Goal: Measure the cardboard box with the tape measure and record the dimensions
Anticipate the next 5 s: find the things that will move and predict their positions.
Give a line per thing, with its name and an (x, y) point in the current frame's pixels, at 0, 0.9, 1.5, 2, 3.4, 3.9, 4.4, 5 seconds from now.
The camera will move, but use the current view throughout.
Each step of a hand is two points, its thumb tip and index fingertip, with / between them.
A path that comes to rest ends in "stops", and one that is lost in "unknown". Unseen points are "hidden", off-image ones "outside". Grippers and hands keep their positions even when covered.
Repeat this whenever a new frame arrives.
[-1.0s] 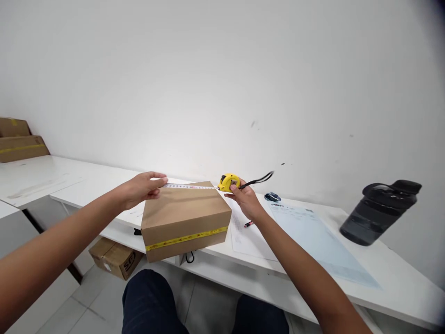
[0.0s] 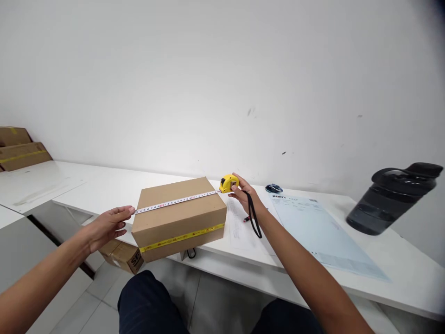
cardboard box with yellow tape: (179, 217) (179, 217) (179, 217) (179, 217) (179, 217) (181, 212) (195, 208) (200, 203)
yellow tape measure: (229, 184) (219, 245) (232, 216) (234, 214) (220, 266) (239, 211) (233, 180) (247, 211)
right hand: (232, 186)/(231, 174) (221, 254)/(231, 239) (229, 221)/(237, 204) (227, 218)/(238, 205) (219, 266)/(243, 240) (244, 220)/(231, 204) (232, 183)/(233, 175) (245, 214)/(261, 198)

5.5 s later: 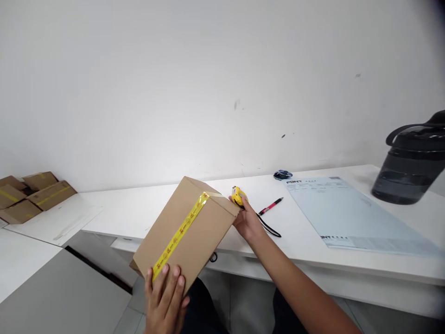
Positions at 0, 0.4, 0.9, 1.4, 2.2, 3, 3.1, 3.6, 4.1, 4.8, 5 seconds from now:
cardboard box with yellow tape: (185, 236) (201, 209) (209, 187) stops
yellow tape measure: (238, 197) (258, 166) (248, 143) (225, 251) (245, 182) (272, 242) (270, 286) (246, 318) (264, 282) (269, 276) (268, 275)
red and black pen: (270, 206) (270, 206) (270, 206) (270, 206) (270, 206) (270, 206) (270, 206) (270, 206) (272, 205) (274, 231) (272, 227)
left hand: (180, 289)/(183, 280) (199, 267)/(191, 262) (210, 259)/(182, 246) (202, 229)/(198, 251) unknown
right hand: (242, 193)/(235, 197) (258, 167)/(254, 165) (239, 148)/(247, 145) (226, 268)/(218, 239) (242, 186)/(238, 168) (287, 248)/(277, 227) (290, 296)/(273, 278) outside/(249, 315) (287, 199)/(279, 197) (252, 225)/(250, 224) (255, 232)/(253, 229)

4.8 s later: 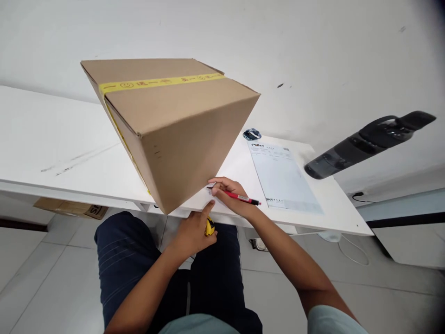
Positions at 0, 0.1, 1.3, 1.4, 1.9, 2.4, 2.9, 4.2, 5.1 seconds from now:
yellow tape measure: (209, 228) (209, 228) (207, 226) (209, 226) (207, 226) (207, 226) (205, 229) (199, 281) hidden
red and black pen: (236, 196) (233, 190) (232, 185) (233, 185) (234, 185) (235, 184) (230, 187) (236, 194) (236, 194)
left hand: (214, 233)/(210, 202) (213, 233)/(211, 203) (213, 230)/(212, 205) (213, 230)/(212, 205) (212, 231)/(213, 205) (213, 231)/(212, 205) (213, 232)/(211, 205) (193, 270)/(195, 265) outside
right hand: (212, 186)/(208, 184) (212, 193)/(210, 189) (215, 194)/(215, 198) (216, 194)/(216, 196) (216, 193)/(216, 196) (218, 193)/(218, 197) (216, 194)/(216, 199) (201, 286)/(181, 261) unknown

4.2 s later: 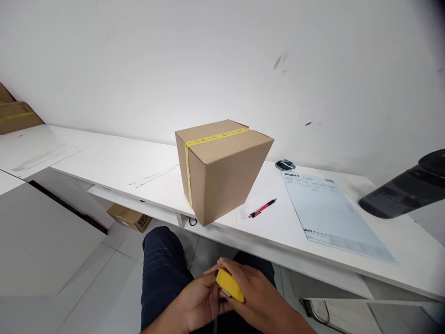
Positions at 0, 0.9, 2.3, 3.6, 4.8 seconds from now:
yellow tape measure: (230, 285) (355, 177) (302, 170) (283, 110) (236, 284)
left hand: (225, 272)/(227, 270) (165, 100)/(161, 105) (200, 124)/(204, 125) (183, 141)/(170, 158) (229, 290)/(212, 283)
right hand: (232, 291)/(215, 263) (321, 171)/(397, 140) (290, 178)/(332, 144) (282, 106)/(278, 106) (242, 311)/(240, 278)

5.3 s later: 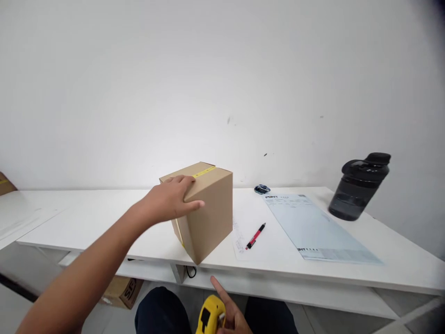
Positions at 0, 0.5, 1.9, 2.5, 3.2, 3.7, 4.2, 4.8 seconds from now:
cardboard box with yellow tape: (199, 209) (165, 209) (183, 231) stops
yellow tape measure: (211, 315) (211, 321) (240, 297) (196, 227) (231, 264) (215, 250) (244, 323) outside
left hand: (204, 202)/(195, 185) (137, 200)/(137, 206) (173, 189)/(176, 190) (185, 191)/(183, 197) (194, 191)/(186, 204) (193, 188)/(184, 201) unknown
right hand: outside/(206, 279) (219, 332)/(206, 290) (227, 307)/(256, 281) (205, 233)/(208, 219) (231, 266)/(238, 249) (219, 254)/(228, 237) outside/(250, 300) outside

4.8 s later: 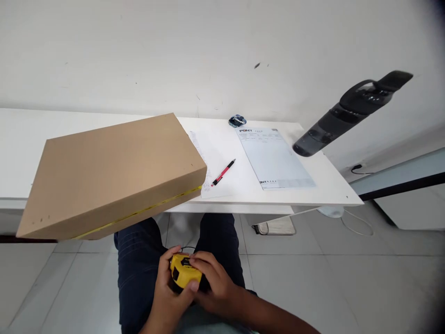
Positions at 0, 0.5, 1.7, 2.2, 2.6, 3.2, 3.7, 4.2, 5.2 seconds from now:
yellow tape measure: (185, 271) (207, 240) (203, 219) (207, 219) (207, 220) (207, 219) (207, 219) (210, 248) (145, 285)
red and black pen: (223, 173) (219, 175) (230, 182) (230, 185) (231, 185) (234, 183) (235, 182) (232, 194) (206, 189)
left hand: (190, 281)/(172, 242) (214, 255)/(206, 206) (209, 222)/(203, 201) (211, 223)/(205, 202) (212, 223)/(205, 202) (212, 223)/(205, 201) (212, 224)/(205, 202) (223, 268)/(209, 221) (105, 307)/(153, 263)
right hand: (195, 298)/(192, 264) (239, 165)/(226, 161) (205, 186)/(215, 196) (205, 187)/(216, 197) (207, 186)/(218, 197) (207, 185)/(221, 195) (209, 184)/(223, 194) (207, 184)/(210, 186) (204, 257)/(199, 215)

